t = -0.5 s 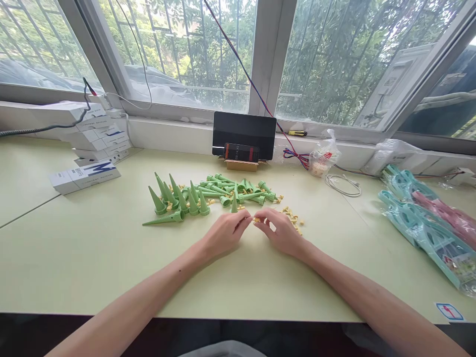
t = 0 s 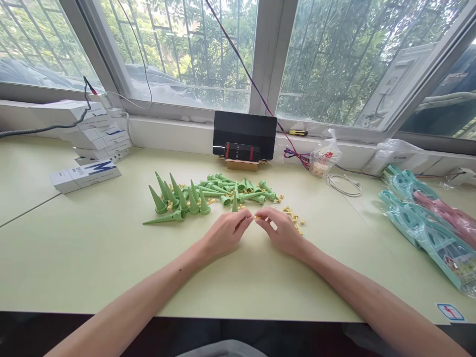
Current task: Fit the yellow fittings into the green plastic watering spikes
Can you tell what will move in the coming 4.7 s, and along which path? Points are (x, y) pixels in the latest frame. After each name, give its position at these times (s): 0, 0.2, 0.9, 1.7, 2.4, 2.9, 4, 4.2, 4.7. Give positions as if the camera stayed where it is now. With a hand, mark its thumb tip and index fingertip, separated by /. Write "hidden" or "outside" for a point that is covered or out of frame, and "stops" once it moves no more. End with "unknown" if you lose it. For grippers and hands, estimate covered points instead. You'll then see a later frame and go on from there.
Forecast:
green plastic watering spike: (235, 204) (235, 204) (235, 204) (235, 204) (236, 197) (237, 197) (238, 206) (240, 206) (243, 210)
left hand: (250, 218)/(249, 228) (250, 218)/(247, 229) (251, 219)/(249, 225) (250, 219)/(248, 228) (238, 204)/(229, 220) (239, 203)/(232, 198) (244, 207)/(238, 215) (246, 207)/(239, 216) (249, 209)/(239, 219)
right hand: (259, 221)/(255, 221) (258, 221)/(255, 220) (262, 217)/(256, 218) (260, 219)/(257, 218) (266, 212)/(259, 217) (266, 213)/(260, 216) (262, 216)/(261, 214) stops

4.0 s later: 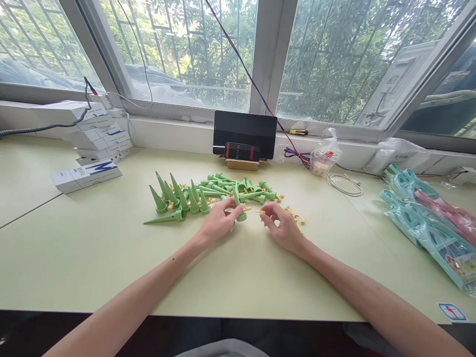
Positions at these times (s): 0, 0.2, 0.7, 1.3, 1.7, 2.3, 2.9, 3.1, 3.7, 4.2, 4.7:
green plastic watering spike: (239, 205) (240, 205) (243, 209) (246, 213) stops
left hand: (245, 206)/(238, 214) (246, 206)/(239, 216) (249, 208)/(240, 219) (253, 214)/(243, 221) (255, 224)/(253, 217) (255, 222)/(252, 220) (256, 223)/(249, 222) (257, 222)/(251, 221) (257, 223)/(253, 220) stops
right hand: (262, 215)/(261, 214) (262, 214)/(261, 213) (260, 217)/(259, 216) (259, 221)/(258, 220) (259, 220)/(258, 220) (259, 220)/(258, 219) (259, 220)/(255, 218) (259, 220)/(256, 219) (259, 219)/(258, 221) (259, 218)/(260, 225) (260, 217)/(262, 227)

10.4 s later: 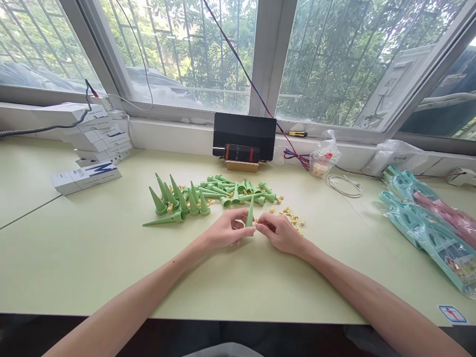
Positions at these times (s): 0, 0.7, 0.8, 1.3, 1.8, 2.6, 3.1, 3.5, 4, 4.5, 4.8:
right hand: (258, 226)/(263, 232) (258, 224)/(265, 236) (258, 224)/(264, 237) (258, 227)/(259, 228) (258, 227)/(263, 232) (260, 221)/(261, 232) (259, 224)/(258, 223) (258, 224)/(257, 225) (257, 227)/(256, 229) (258, 225)/(258, 230) (256, 227)/(255, 225)

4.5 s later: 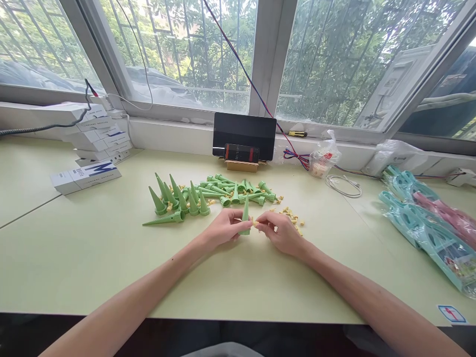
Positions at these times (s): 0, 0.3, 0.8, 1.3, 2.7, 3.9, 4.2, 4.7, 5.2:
left hand: (255, 222)/(254, 229) (255, 222)/(254, 227) (254, 221)/(253, 227) (254, 222)/(253, 229) (254, 223)/(253, 228) (256, 226)/(257, 229) (257, 227)/(256, 230) (258, 232)/(257, 233) (255, 226)/(256, 229)
right hand: (257, 225)/(258, 230) (256, 226)/(255, 225) (256, 227)/(257, 223) (257, 225)/(258, 227) (257, 226)/(259, 228) (257, 226)/(260, 232) (257, 228)/(262, 235) (258, 227)/(263, 241) (257, 229)/(258, 232)

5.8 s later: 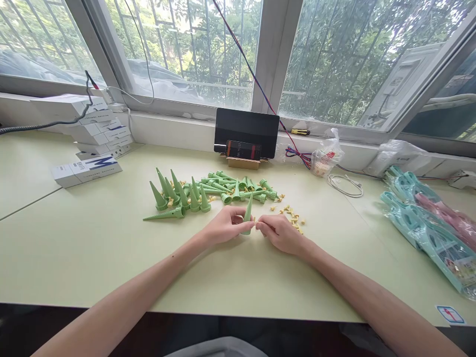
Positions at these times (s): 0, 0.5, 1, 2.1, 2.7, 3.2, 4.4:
right hand: (258, 224)/(260, 235) (258, 225)/(263, 231) (257, 226)/(259, 228) (257, 226)/(257, 225) (258, 224)/(262, 231) stops

